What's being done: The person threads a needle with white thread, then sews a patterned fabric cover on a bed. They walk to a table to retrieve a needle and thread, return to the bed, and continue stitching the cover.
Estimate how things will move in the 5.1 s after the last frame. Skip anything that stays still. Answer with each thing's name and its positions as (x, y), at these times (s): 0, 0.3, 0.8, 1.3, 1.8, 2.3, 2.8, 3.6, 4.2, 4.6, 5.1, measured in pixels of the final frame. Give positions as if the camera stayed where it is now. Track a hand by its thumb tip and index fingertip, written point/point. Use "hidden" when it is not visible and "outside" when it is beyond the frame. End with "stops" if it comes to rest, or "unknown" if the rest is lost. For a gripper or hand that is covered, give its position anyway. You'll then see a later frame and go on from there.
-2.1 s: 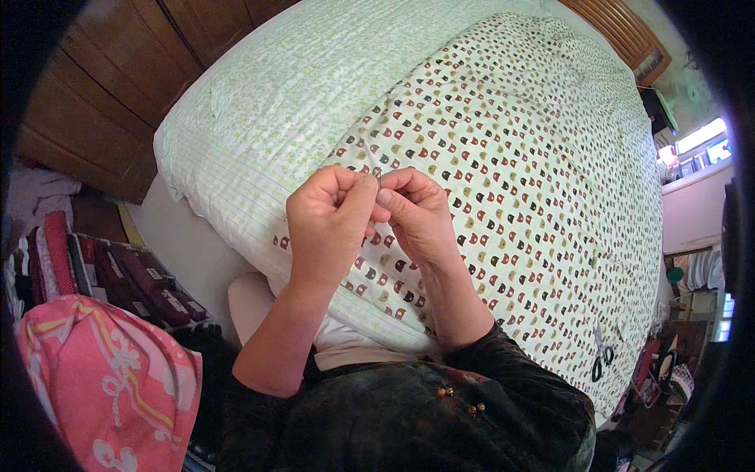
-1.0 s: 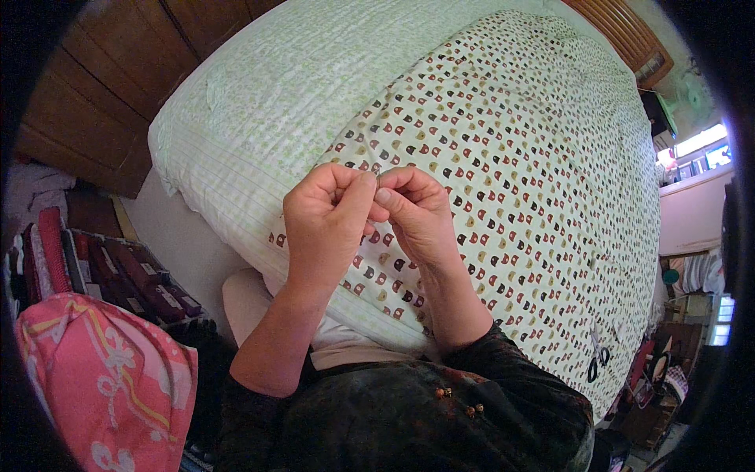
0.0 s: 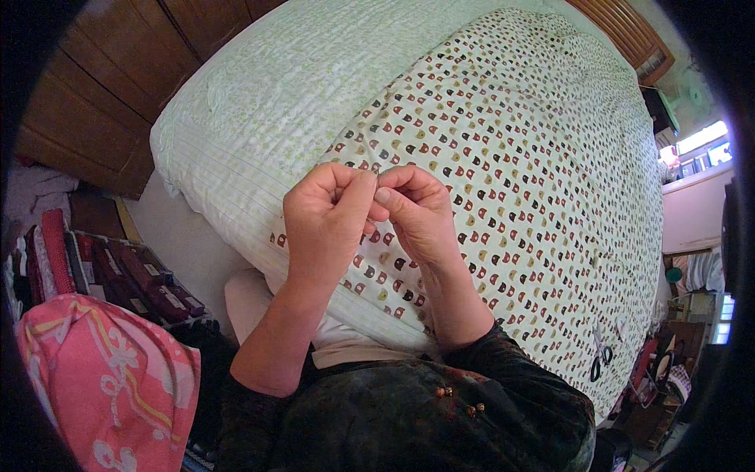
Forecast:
sewing needle: (376, 179) (377, 179) (377, 180) (377, 180) (376, 182) (377, 183) (379, 186) (403, 170) (382, 174) (373, 180) (352, 197)
white thread: (374, 175) (373, 174) (374, 174) (372, 176) (373, 176) (375, 176) (379, 178) (336, 222) (306, 255) (302, 269) (342, 189)
left hand: (368, 175)/(367, 189) (367, 174)/(368, 190) (368, 174)/(368, 189) (368, 176)/(368, 189) (367, 176)/(367, 189) (368, 175)/(370, 184) (371, 179)/(373, 183) (365, 273)/(358, 265) (254, 337)/(271, 327) (263, 352)/(275, 347) (331, 189)/(328, 188)

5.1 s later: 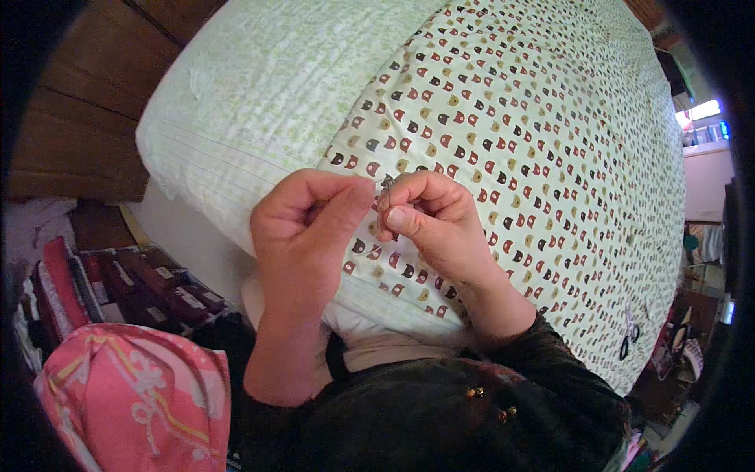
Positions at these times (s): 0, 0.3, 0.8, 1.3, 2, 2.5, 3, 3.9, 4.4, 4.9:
sewing needle: (388, 196) (393, 195) (424, 192) (396, 192) (408, 209) (407, 237) (416, 233) (411, 225) (408, 226) (403, 228)
white thread: (379, 192) (399, 181) (420, 230) (395, 231) (407, 228) (401, 243) (410, 239) (405, 237) (402, 238) (396, 240)
left hand: (363, 194)/(358, 193) (389, 185)/(390, 189) (416, 203)/(416, 210) (391, 194)/(390, 206) (396, 214)/(396, 228) (390, 240)/(393, 251) (398, 235)/(400, 248) (393, 237)/(396, 250) (390, 235)/(392, 251) (383, 239)/(387, 252)
right hand: (391, 212)/(387, 206) (397, 214)/(391, 209) (431, 196)/(428, 192) (413, 193)/(401, 200) (420, 230)/(407, 222) (417, 258)/(406, 250) (426, 256)/(415, 246) (419, 254)/(412, 243) (414, 254)/(407, 244) (413, 253)/(401, 245)

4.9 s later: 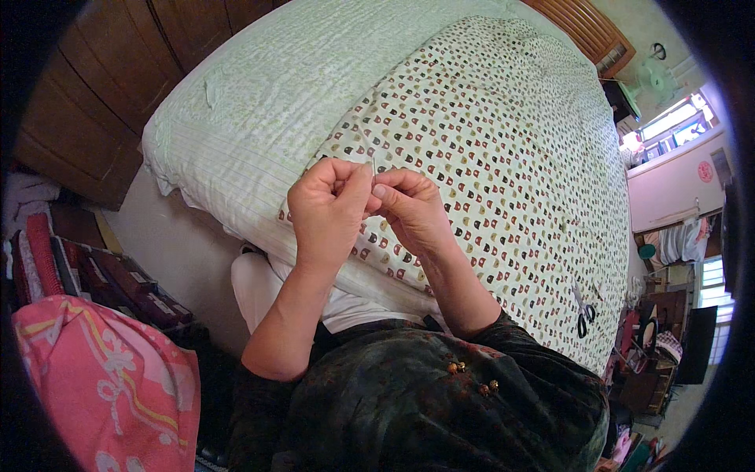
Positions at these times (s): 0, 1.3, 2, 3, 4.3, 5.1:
white thread: (372, 168) (368, 169) (368, 170) (368, 173) (371, 204) (369, 196)
left hand: (364, 166)/(366, 177) (362, 169)/(363, 180) (362, 171)/(365, 182) (363, 171)/(363, 186) (365, 176)/(368, 187) (368, 186)/(369, 195)
right hand: (379, 186)/(372, 183) (376, 190)/(369, 186) (376, 190)/(369, 187) (376, 195)/(369, 188) (376, 186)/(373, 167) (381, 183)/(378, 179)

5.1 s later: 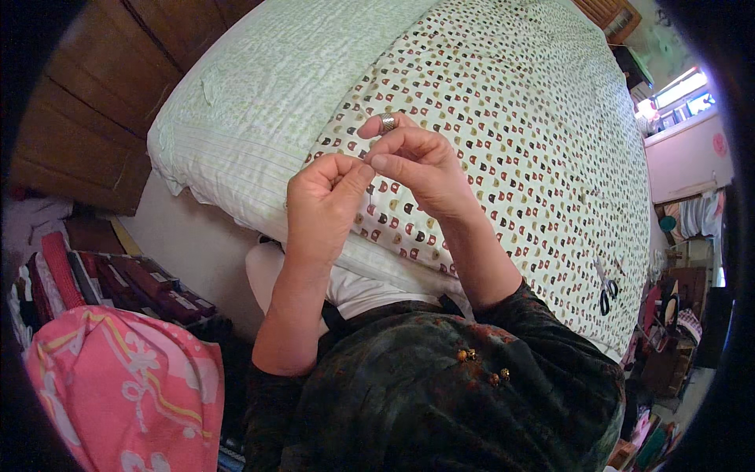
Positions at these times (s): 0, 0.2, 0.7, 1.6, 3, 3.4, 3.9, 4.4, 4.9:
sewing needle: (367, 160) (370, 159) (374, 164) hidden hidden (387, 129) (395, 130) stops
white thread: (368, 177) (372, 187) (372, 191) (350, 162) (379, 159) (370, 146) (389, 130) stops
left hand: (367, 166)/(369, 176) (371, 166)/(373, 175) (364, 166)/(367, 173) (341, 156)/(343, 159) (366, 158)/(365, 160) (363, 134)/(362, 139) (381, 132)/(379, 138) stops
right hand: (379, 163)/(376, 159) (382, 158)/(379, 157) (393, 156)/(382, 162) (499, 310)/(476, 303) (392, 129)/(393, 148) (394, 136)/(387, 143) (403, 140)/(394, 143) (404, 147)/(396, 145) (404, 151)/(398, 146)

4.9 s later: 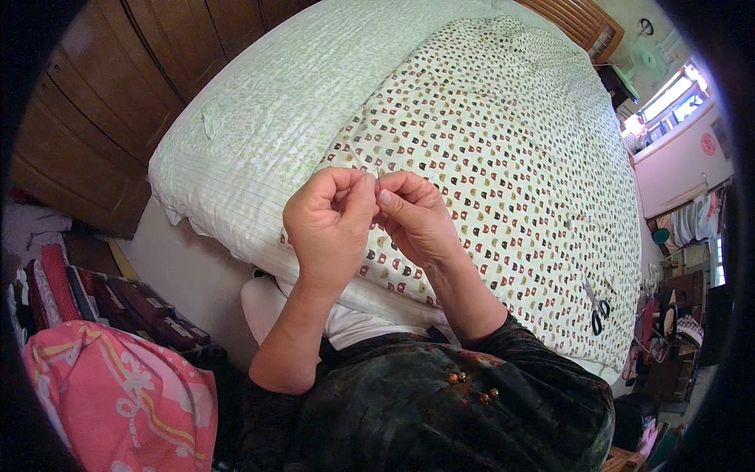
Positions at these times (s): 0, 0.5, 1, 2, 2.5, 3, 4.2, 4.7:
sewing needle: (377, 178) (385, 181) (438, 145) (411, 143) (402, 146) (393, 150) (364, 178) (360, 168)
white thread: (374, 177) (374, 182) (351, 277) (334, 294) (335, 294) (335, 290) (364, 178) (340, 170)
left hand: (367, 179)/(366, 183) (366, 192)/(366, 194) (362, 313)/(368, 305) (344, 329)/(340, 302) (314, 319)/(322, 310) (316, 312)/(322, 305) (361, 163)/(360, 165) (341, 155)/(339, 160)
right hand: (385, 192)/(379, 187) (392, 190)/(388, 189) (435, 161)/(425, 158) (416, 153)/(404, 149) unknown

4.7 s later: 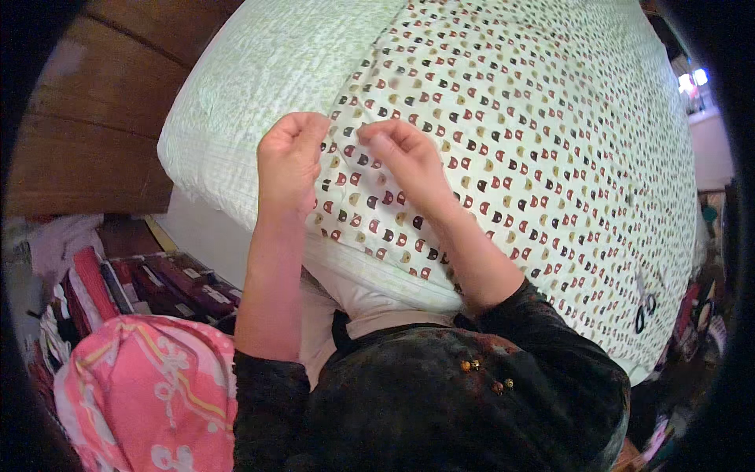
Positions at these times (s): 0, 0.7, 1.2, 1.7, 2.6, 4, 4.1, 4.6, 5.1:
white thread: (327, 147) (301, 166) hidden hidden hidden hidden hidden hidden hidden
left hand: (333, 122)/(333, 128) (269, 170)/(263, 138) (267, 183)/(269, 153) (335, 194)/(333, 192) (282, 255)/(280, 244) (616, 353)/(608, 349) (635, 355)/(629, 349) (623, 390)/(621, 391) (671, 312)/(667, 310)
right hand: (374, 143)/(366, 136) (406, 139)/(402, 148) (409, 166)/(402, 171) (424, 445)/(418, 449) (467, 468)/(463, 468) (614, 448)/(608, 453) (621, 442)/(616, 447) (655, 406)/(653, 409) (693, 347)/(691, 351)

